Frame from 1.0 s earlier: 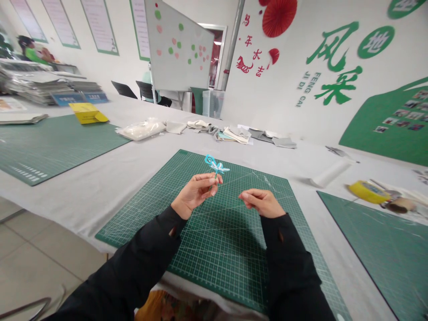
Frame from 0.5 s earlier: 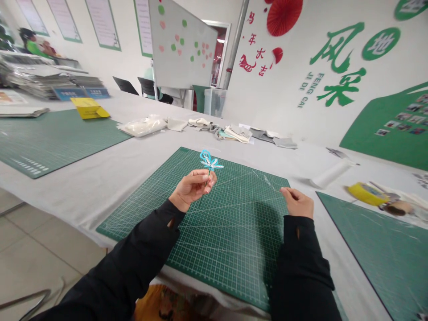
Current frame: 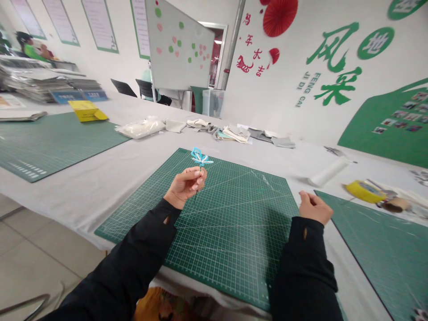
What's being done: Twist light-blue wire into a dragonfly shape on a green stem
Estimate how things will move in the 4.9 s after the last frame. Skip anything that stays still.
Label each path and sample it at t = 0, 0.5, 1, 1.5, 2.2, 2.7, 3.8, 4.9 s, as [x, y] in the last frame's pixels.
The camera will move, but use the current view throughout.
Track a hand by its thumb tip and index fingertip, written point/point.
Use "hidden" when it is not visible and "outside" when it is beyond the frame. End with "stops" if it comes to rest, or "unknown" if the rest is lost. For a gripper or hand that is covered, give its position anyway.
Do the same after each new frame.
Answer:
light-blue wire dragonfly on green stem: [201, 161] [215, 165] [223, 170] [213, 183] [247, 169] [241, 163] [245, 167] [236, 119]
left hand: [201, 175]/[200, 177] [215, 178]/[213, 180] [222, 180]/[224, 185] [211, 193]/[206, 198] [249, 184]/[246, 186] [241, 180]/[238, 187] [245, 188]/[248, 188] [231, 155]/[227, 159]
right hand: [303, 192]/[302, 193] [290, 186]/[295, 176] [229, 190]/[225, 192] [271, 178]/[266, 184] [249, 177]/[248, 188] [251, 182]/[245, 187] [250, 183]/[242, 187] [263, 194]/[253, 195]

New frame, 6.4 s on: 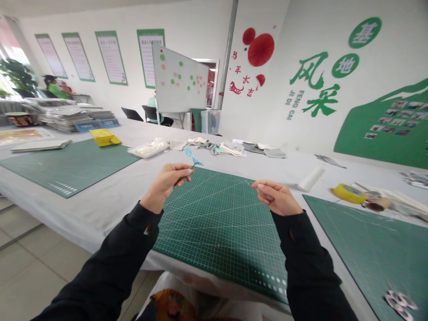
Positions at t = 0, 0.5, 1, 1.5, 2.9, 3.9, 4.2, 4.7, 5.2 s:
light-blue wire dragonfly on green stem: [193, 161] [230, 173] [215, 155] [202, 145] [183, 149] [226, 178] [211, 163] [183, 144] [202, 152]
left hand: [194, 172]/[194, 172] [226, 184]/[230, 185] [213, 172]/[212, 174] [198, 162]/[197, 162] [182, 163]/[182, 164] [222, 192]/[222, 194] [210, 180]/[210, 181] [184, 163]/[184, 164] [200, 170]/[200, 172]
right hand: [258, 185]/[253, 187] [230, 183]/[225, 185] [240, 186]/[235, 188] [251, 197]/[247, 197] [255, 180]/[250, 183] [229, 187]/[227, 193] [236, 190]/[232, 194] [258, 200]/[257, 202] [219, 198]/[211, 192]

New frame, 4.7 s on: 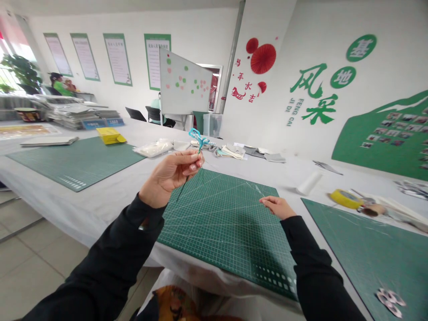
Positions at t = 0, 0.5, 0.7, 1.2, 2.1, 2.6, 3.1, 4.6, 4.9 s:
light-blue wire dragonfly on green stem: [201, 144] [217, 152] [211, 148] [218, 151] [199, 146] [178, 147] [150, 127] [184, 137] [182, 147]
left hand: [200, 160]/[200, 161] [214, 167]/[214, 169] [208, 165]/[209, 166] [215, 168]/[215, 169] [196, 162]/[196, 161] [176, 161]/[175, 157] [153, 144]/[151, 137] [182, 153]/[182, 150] [181, 158]/[181, 157]
right hand: [260, 199]/[259, 202] [229, 193]/[221, 188] [242, 196]/[237, 200] [243, 204]/[236, 206] [261, 193]/[258, 197] [275, 195]/[271, 197] [295, 206]/[292, 206] [268, 190]/[265, 192] [285, 180]/[282, 182]

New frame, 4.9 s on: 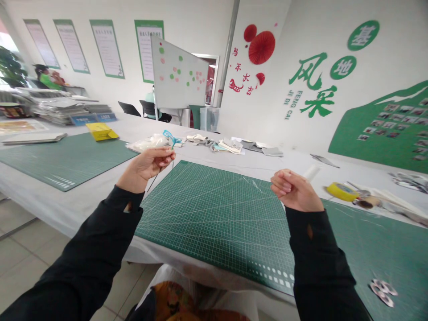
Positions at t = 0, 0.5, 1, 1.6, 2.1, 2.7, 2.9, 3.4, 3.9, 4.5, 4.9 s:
light-blue wire dragonfly on green stem: [173, 142] [227, 168] [188, 138] [187, 133] [198, 134] [215, 143] [218, 142] [218, 138] [232, 146] [241, 176] [231, 177]
left hand: [172, 154]/[172, 153] [222, 182]/[224, 183] [186, 154]/[187, 154] [183, 150]/[185, 150] [193, 153]/[194, 153] [208, 161]/[208, 163] [209, 163]/[211, 166] [209, 164]/[210, 167] [221, 170]/[219, 173] [228, 200]/[228, 204] [218, 203]/[217, 207]
right hand: [284, 175]/[280, 178] [227, 177]/[227, 184] [260, 190]/[257, 194] [282, 200]/[281, 197] [270, 188]/[268, 183] [237, 183]/[233, 186] [266, 177]/[262, 187] unknown

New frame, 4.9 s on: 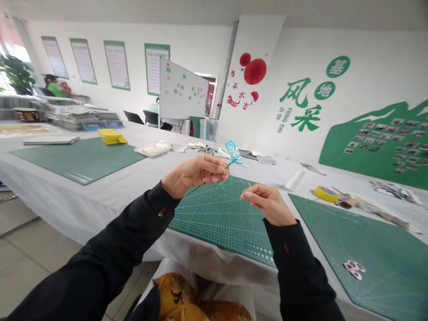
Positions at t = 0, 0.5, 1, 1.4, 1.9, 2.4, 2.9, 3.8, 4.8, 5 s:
light-blue wire dragonfly on green stem: [233, 157] [226, 150] [230, 154] [214, 133] [219, 135] [233, 159] [215, 151] [226, 151] [230, 158] [235, 163]
left hand: [225, 172]/[224, 175] [218, 166]/[218, 172] [221, 168]/[220, 172] [212, 147]/[206, 152] [216, 149]/[209, 155] [224, 176]/[223, 181] [210, 166]/[212, 170] [221, 165]/[221, 169] [226, 169]/[226, 174] [231, 171]/[229, 176]
right hand: [245, 193]/[245, 197] [241, 204]/[242, 208] [244, 188]/[234, 176] [273, 272]/[239, 257] [241, 215]/[230, 202] [227, 187]/[223, 187] [252, 181]/[248, 183] [244, 177]/[241, 171] [237, 200]/[230, 194] [235, 182]/[230, 176]

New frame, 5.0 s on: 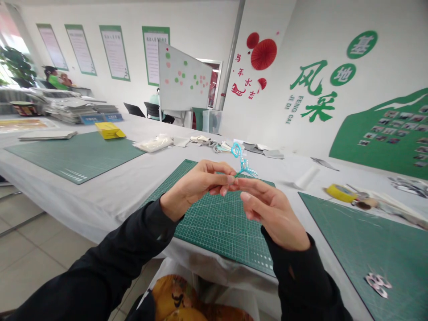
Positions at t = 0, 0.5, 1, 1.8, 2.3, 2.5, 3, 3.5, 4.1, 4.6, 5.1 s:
light-blue wire dragonfly on green stem: [242, 168] [226, 149] [225, 143] [235, 163] [227, 154] [238, 177] [244, 191] [233, 171] [217, 126] [239, 137] [233, 147]
left hand: [237, 180]/[234, 185] [224, 166]/[224, 168] [220, 162]/[221, 164] [232, 178]/[232, 184] [224, 172]/[223, 175] [232, 192]/[232, 198] [236, 205]/[236, 208] [226, 189]/[224, 195] [216, 149]/[216, 153] [233, 159]/[232, 166] [228, 167]/[227, 172]
right hand: [242, 193]/[236, 183] [232, 221]/[233, 225] [227, 277]/[203, 234] [239, 198]/[232, 199] [238, 234]/[232, 240] [239, 214]/[233, 219] [238, 207]/[234, 217] [240, 208]/[234, 211] [182, 295]/[182, 306] [255, 201]/[246, 185] [251, 206]/[239, 208]

